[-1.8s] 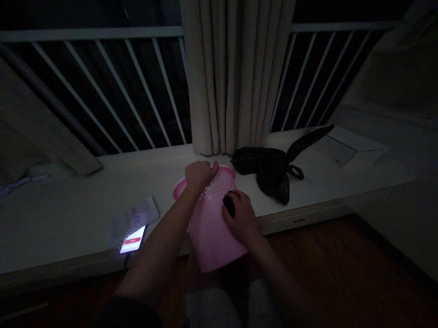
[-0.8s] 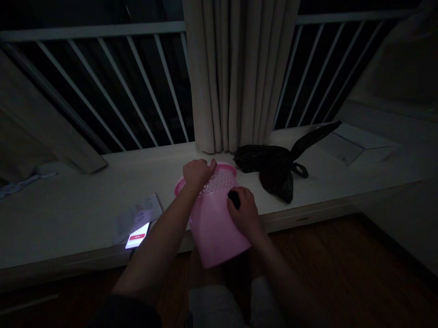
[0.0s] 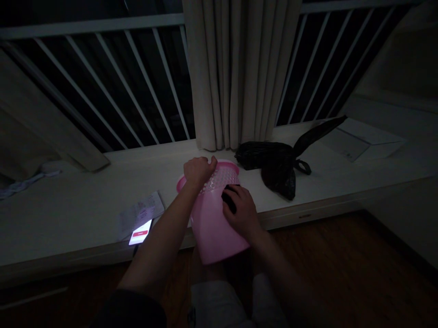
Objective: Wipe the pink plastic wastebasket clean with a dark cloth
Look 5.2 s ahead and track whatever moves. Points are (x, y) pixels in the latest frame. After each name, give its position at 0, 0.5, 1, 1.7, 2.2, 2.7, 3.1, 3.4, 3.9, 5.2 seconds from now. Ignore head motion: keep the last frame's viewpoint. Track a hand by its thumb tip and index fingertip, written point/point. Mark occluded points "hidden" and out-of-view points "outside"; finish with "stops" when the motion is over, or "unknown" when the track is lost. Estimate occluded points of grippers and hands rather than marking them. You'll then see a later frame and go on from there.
dark cloth: (229, 200) (232, 198) stops
left hand: (214, 156)/(204, 164) (212, 157)/(204, 165) (217, 157)/(207, 164) (223, 158)/(209, 165) (223, 159)/(210, 163) (221, 159)/(210, 168) (221, 159)/(210, 171) (222, 160)/(210, 167) (223, 158)/(209, 165) (217, 155)/(206, 165)
right hand: (225, 203)/(222, 191) (229, 200)/(228, 190) (232, 198)/(232, 189) (234, 198)/(233, 189) (233, 198)/(233, 189) (233, 198)/(232, 190) (233, 198)/(232, 190) (233, 198)/(232, 190) (234, 198)/(233, 189) (231, 197)/(229, 190)

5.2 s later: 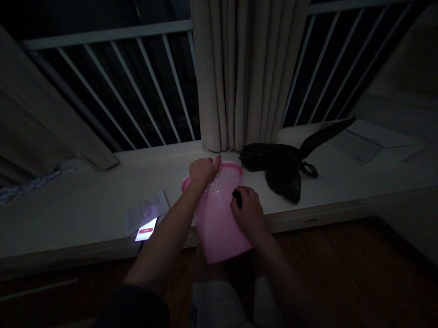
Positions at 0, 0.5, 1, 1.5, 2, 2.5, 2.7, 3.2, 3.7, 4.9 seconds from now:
dark cloth: (237, 198) (237, 198) (232, 200) (234, 200) (235, 200) (234, 200) (234, 200) (228, 203) (235, 200) (230, 201)
right hand: (234, 198)/(232, 191) (233, 198)/(232, 190) (228, 206)/(223, 196) (232, 203)/(228, 194) (233, 202)/(229, 194) (232, 203)/(228, 193) (231, 203)/(227, 194) (225, 211)/(217, 202) (233, 203)/(229, 194) (237, 202)/(231, 196)

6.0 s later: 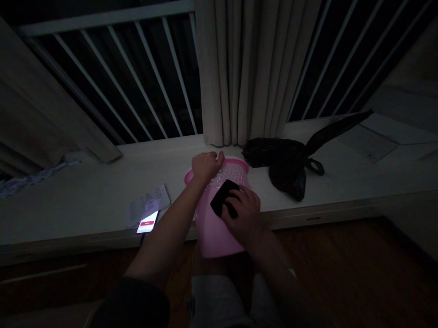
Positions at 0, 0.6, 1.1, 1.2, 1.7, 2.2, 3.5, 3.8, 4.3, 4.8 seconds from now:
pink plastic wastebasket: (220, 207) (220, 207) (220, 207) (220, 207) (220, 207) (220, 206) (229, 203) stops
dark cloth: (223, 199) (230, 197) (230, 196) (230, 196) (227, 195) (235, 190) (239, 186) (244, 185) (238, 187) (248, 187)
left hand: (222, 152)/(214, 160) (222, 152)/(215, 160) (223, 152)/(215, 160) (223, 152)/(215, 160) (222, 152)/(214, 160) (219, 156)/(207, 160) (233, 155)/(218, 158) stops
right hand: (225, 205)/(224, 202) (229, 204)/(225, 201) (229, 206)/(224, 195) (228, 206)/(223, 194) (224, 205)/(220, 191) (227, 200)/(229, 186) (231, 200)/(231, 190) (234, 193)/(241, 182) (234, 199)/(233, 189) (247, 188)/(243, 182)

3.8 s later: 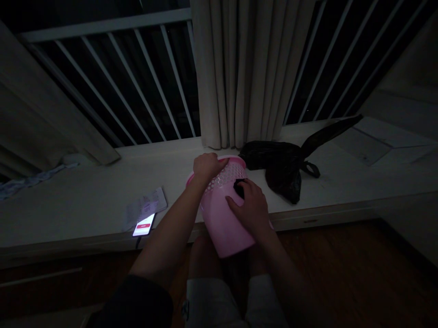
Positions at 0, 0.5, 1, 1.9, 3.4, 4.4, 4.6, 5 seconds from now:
dark cloth: (239, 188) (233, 190) (243, 189) (235, 190) (231, 200) (233, 200) (240, 196) (250, 195)
right hand: (229, 196)/(236, 185) (229, 202)/(228, 192) (241, 191)/(238, 184) (227, 207)/(228, 190) (222, 228)/(219, 203) (224, 228)/(220, 203) (226, 223)/(232, 196) (233, 222)/(247, 192)

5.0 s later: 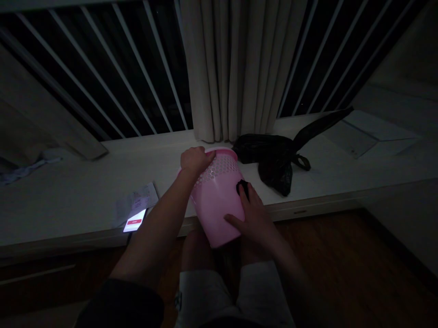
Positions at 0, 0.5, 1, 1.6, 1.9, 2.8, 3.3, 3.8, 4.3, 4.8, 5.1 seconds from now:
dark cloth: (242, 189) (232, 196) (235, 198) (236, 203) (235, 200) stops
right hand: (225, 215)/(239, 185) (219, 237)/(221, 200) (226, 223)/(228, 203) (230, 220)/(232, 210) (229, 218)/(230, 206) (232, 205)/(230, 203) (232, 205)/(229, 203) (229, 201)/(229, 203) (232, 206)/(231, 202) (234, 201)/(229, 203) (234, 206)/(231, 203)

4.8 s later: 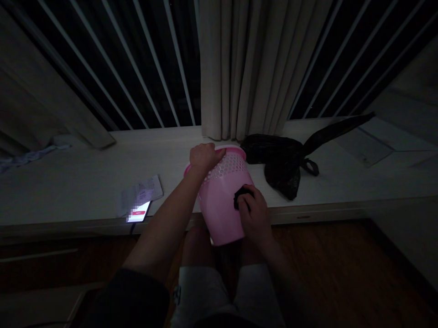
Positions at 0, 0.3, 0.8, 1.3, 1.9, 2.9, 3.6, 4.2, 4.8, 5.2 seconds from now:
dark cloth: (242, 198) (242, 198) (240, 196) (240, 193) (283, 208) (250, 207) (229, 225) (288, 212) (214, 210) (243, 194)
left hand: (225, 149)/(212, 151) (226, 149)/(212, 151) (226, 149)/(213, 150) (230, 148)/(216, 149) (231, 147)/(217, 149) (226, 149)/(212, 151) (226, 149)/(212, 151) (217, 151)/(204, 156) (221, 152)/(208, 154) (225, 151)/(210, 153)
right hand: (240, 201)/(235, 202) (240, 206)/(237, 203) (229, 214)/(236, 198) (239, 203)/(232, 196) (294, 196)/(292, 193) (252, 218)/(244, 200) (238, 234)/(230, 233) (292, 202)/(290, 201) (218, 219)/(212, 217) (247, 201)/(236, 192)

